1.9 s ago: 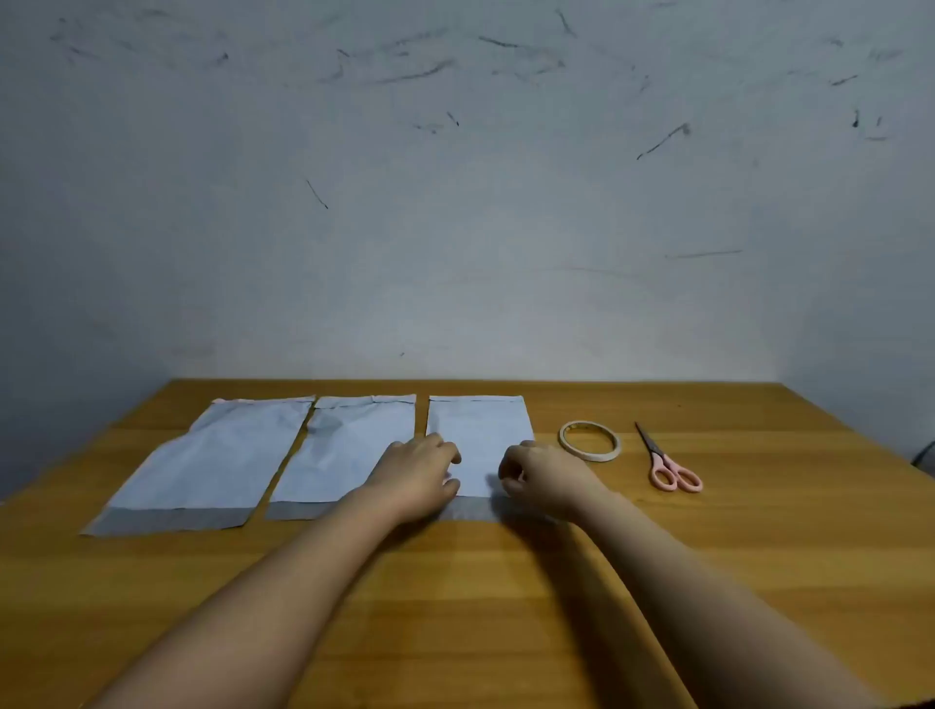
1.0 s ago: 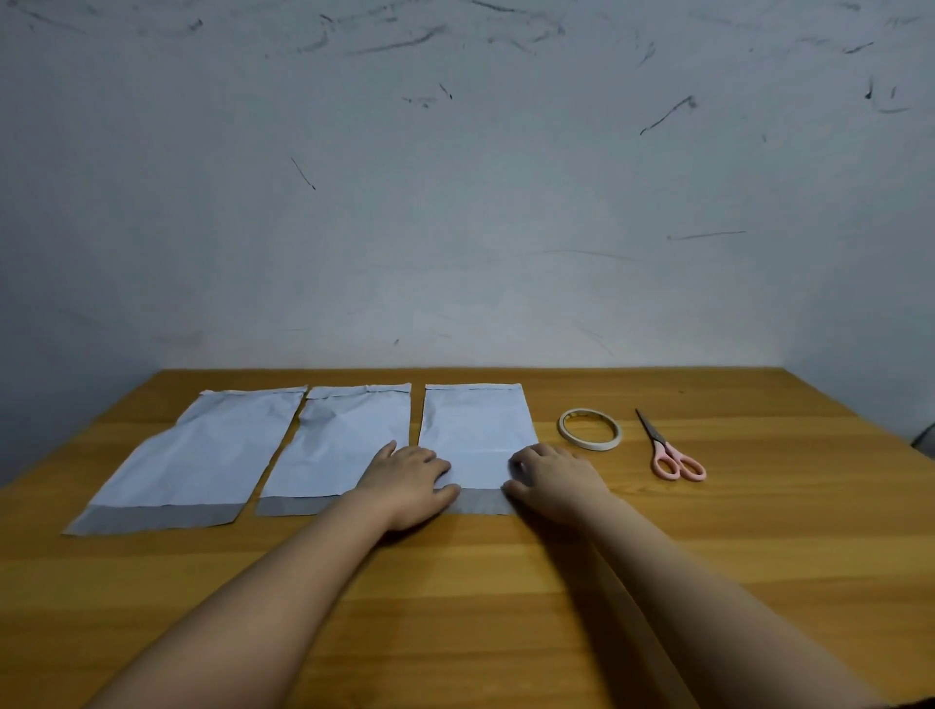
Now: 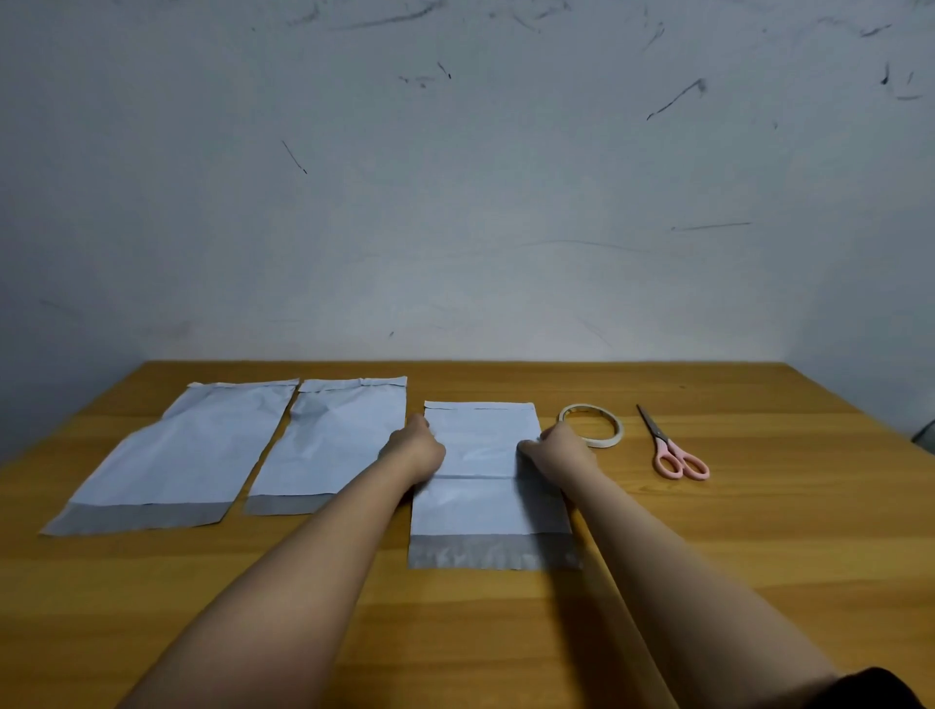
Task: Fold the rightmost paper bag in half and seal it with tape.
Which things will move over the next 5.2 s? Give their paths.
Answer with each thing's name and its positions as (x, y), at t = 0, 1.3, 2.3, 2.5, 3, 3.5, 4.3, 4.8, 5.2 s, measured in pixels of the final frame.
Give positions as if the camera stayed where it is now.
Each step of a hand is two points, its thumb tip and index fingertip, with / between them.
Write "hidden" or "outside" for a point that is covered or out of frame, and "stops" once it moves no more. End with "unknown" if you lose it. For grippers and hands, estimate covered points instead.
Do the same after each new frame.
white paper bag with gray flap: (485, 475) (501, 602) (505, 634) (497, 569) (504, 584) (487, 566) (481, 567) (478, 573) (476, 583)
left hand: (436, 443)/(423, 423) (418, 557)/(434, 531) (417, 665)/(450, 630) (438, 629)/(455, 603) (415, 608)/(444, 592) (415, 544)/(395, 576) (404, 563)/(396, 516) (398, 562)/(400, 518) (403, 590)/(411, 567)
right hand: (521, 442)/(540, 446) (557, 579)/(560, 532) (569, 653)/(547, 617) (573, 594)/(558, 593) (583, 615)/(572, 591) (545, 529)/(541, 550) (553, 546)/(545, 508) (554, 548)/(546, 523) (545, 553)/(537, 534)

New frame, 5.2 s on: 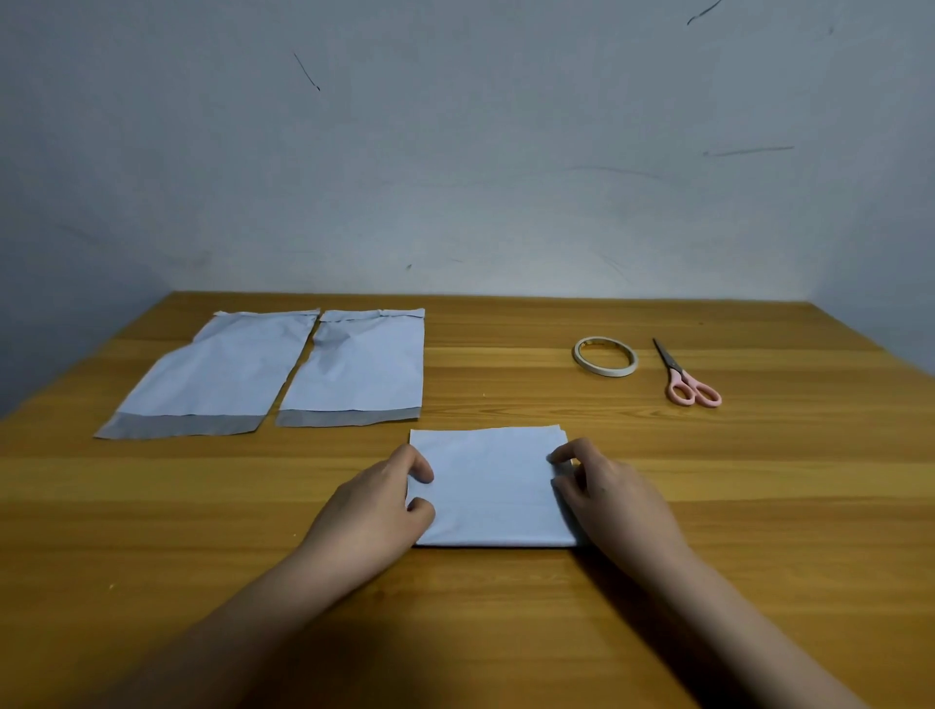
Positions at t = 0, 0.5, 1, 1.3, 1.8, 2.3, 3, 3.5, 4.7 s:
white paper bag with gray flap: (492, 485) (496, 485) (497, 488) (498, 490) (500, 493) (509, 472) (506, 480) stops
left hand: (426, 489)/(433, 470) (424, 471)/(434, 456) (424, 471)/(440, 448) (425, 486)/(431, 458) (424, 509)/(426, 474) (441, 490)/(438, 459) (437, 500)/(438, 467) (493, 466)/(478, 417) (462, 435)/(463, 414)
right hand: (557, 463)/(551, 447) (570, 470)/(554, 462) (568, 474)/(557, 465) (559, 477)/(559, 466) (584, 517)/(584, 490) (584, 503)/(586, 474) (585, 500)/(580, 493) (590, 437)/(595, 431) (525, 439)/(526, 417)

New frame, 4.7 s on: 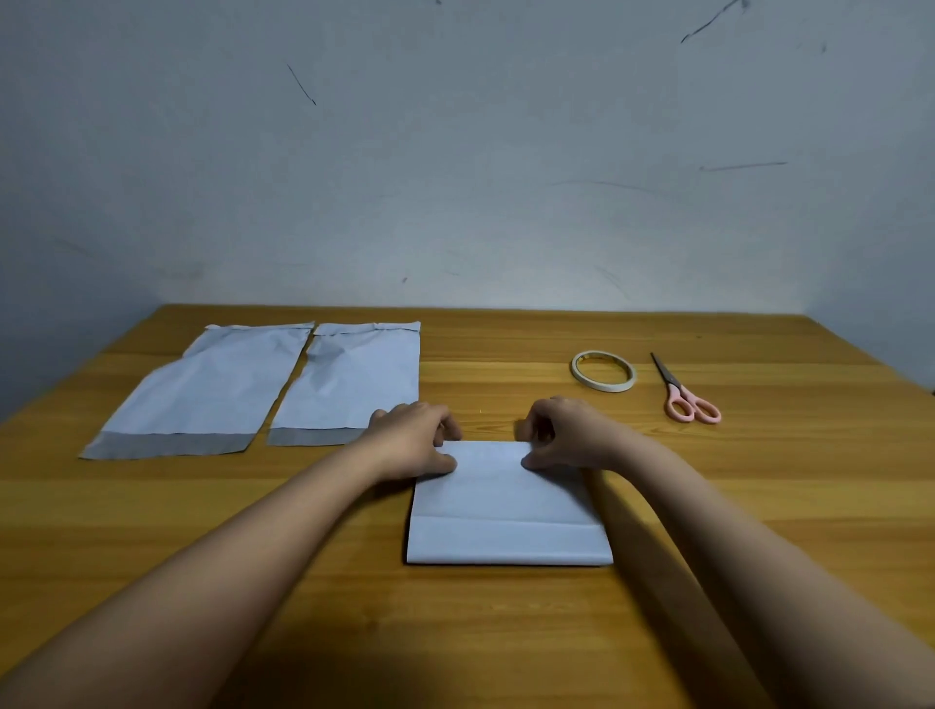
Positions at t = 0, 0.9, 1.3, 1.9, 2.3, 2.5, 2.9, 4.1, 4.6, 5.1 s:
left hand: (458, 454)/(458, 432) (460, 437)/(458, 437) (434, 468)/(447, 458) (419, 462)/(451, 468) (453, 463)/(448, 456) (456, 473)/(445, 460) (453, 452)/(445, 450) (509, 520)/(509, 461) (460, 522)/(471, 463) (475, 492)/(486, 458)
right hand: (523, 458)/(524, 435) (532, 442)/(532, 435) (549, 459)/(543, 456) (567, 479)/(546, 483) (542, 465)/(539, 456) (542, 471)/(543, 462) (542, 452)/(551, 453) (518, 514)/(507, 460) (520, 531)/(510, 464) (551, 456)/(534, 460)

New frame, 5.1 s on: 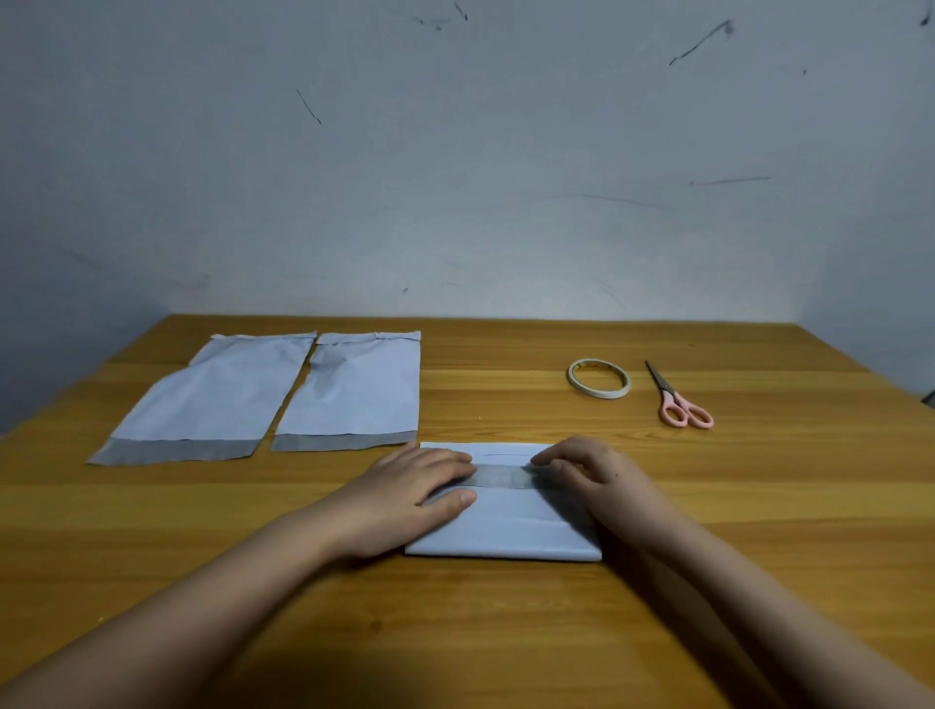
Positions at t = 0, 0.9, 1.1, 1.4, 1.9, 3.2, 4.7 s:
roll of white tape: (598, 379) (598, 379) (603, 375) (602, 376) (599, 347) (508, 389) (515, 379)
left hand: (475, 492)/(486, 461) (553, 366)/(563, 361) (575, 376)/(583, 361) (590, 381)/(595, 376) (602, 368)/(593, 361) (497, 408)/(530, 377) (500, 385)/(521, 391)
right hand: (549, 459)/(532, 464) (627, 378)/(612, 376) (625, 384)/(618, 373) (611, 387)/(611, 382) (609, 353)/(602, 338) (492, 423)/(508, 344) (488, 423)/(531, 331)

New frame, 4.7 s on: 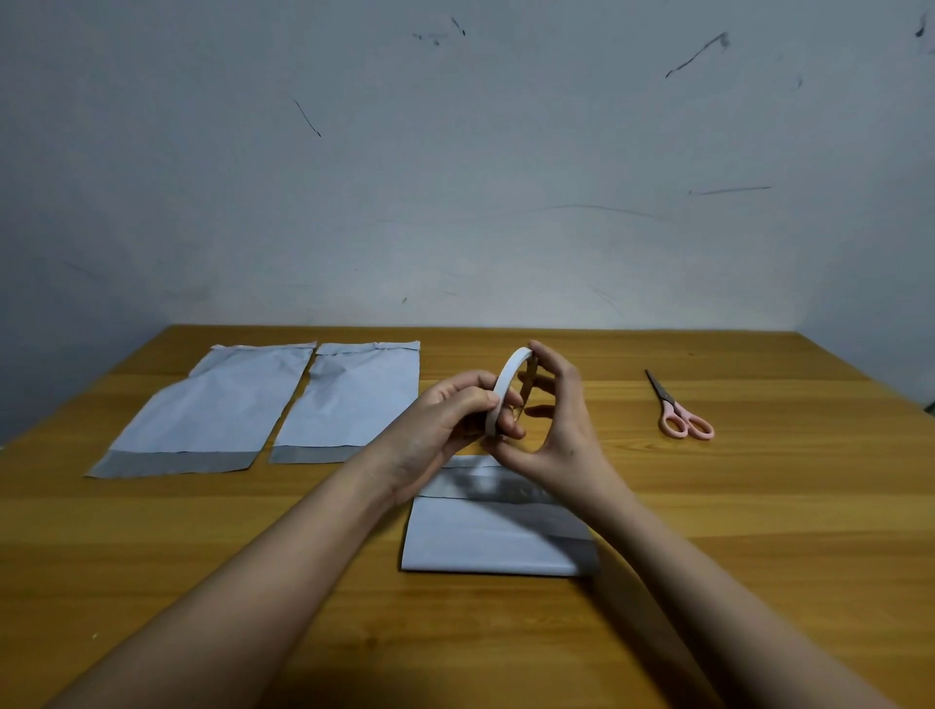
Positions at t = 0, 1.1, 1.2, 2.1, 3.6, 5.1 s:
roll of white tape: (511, 392) (510, 392) (512, 392) (509, 396) (528, 404) hidden
left hand: (496, 398)/(518, 404) (499, 396)/(518, 403) (501, 394)/(519, 403) (500, 380)/(531, 398) (495, 377)/(491, 399) (434, 465)/(432, 479)
right hand: (485, 435)/(528, 343) (477, 434)/(526, 343) (476, 435)/(529, 343) (472, 436)/(524, 352) (506, 431)/(531, 352) (534, 462)/(491, 460)

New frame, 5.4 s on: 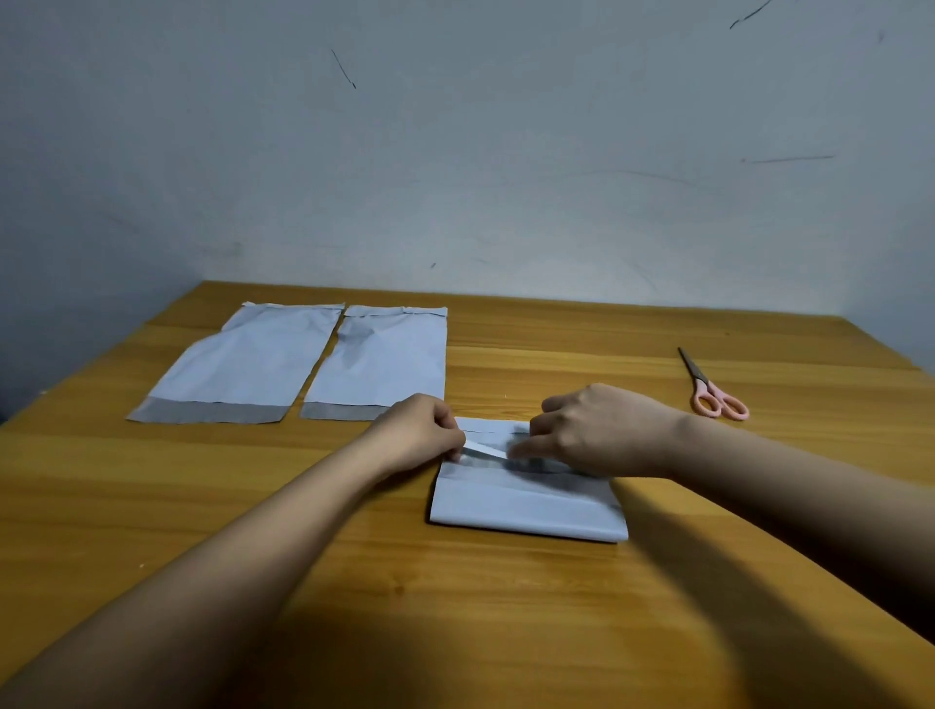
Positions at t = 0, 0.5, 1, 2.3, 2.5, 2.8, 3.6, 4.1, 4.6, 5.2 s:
roll of white tape: (549, 452) (545, 455) hidden hidden hidden hidden hidden hidden (589, 452) (649, 452)
left hand: (458, 438)/(460, 453) (459, 443)/(452, 451) (457, 449)/(450, 451) (452, 454)/(437, 449) (452, 454)/(439, 449) (453, 454)/(439, 449) (476, 455)/(500, 454) (496, 458)/(501, 451) (504, 465)/(502, 465) (513, 467)/(515, 458)
right hand: (546, 439)/(506, 444) (532, 438)/(485, 440) (544, 446)/(519, 455) (514, 454)/(478, 444) (520, 454)/(486, 450) (520, 453)/(499, 452) (534, 460)/(538, 467) (524, 450)/(497, 457) (572, 450)/(546, 442) (623, 439)/(614, 442)

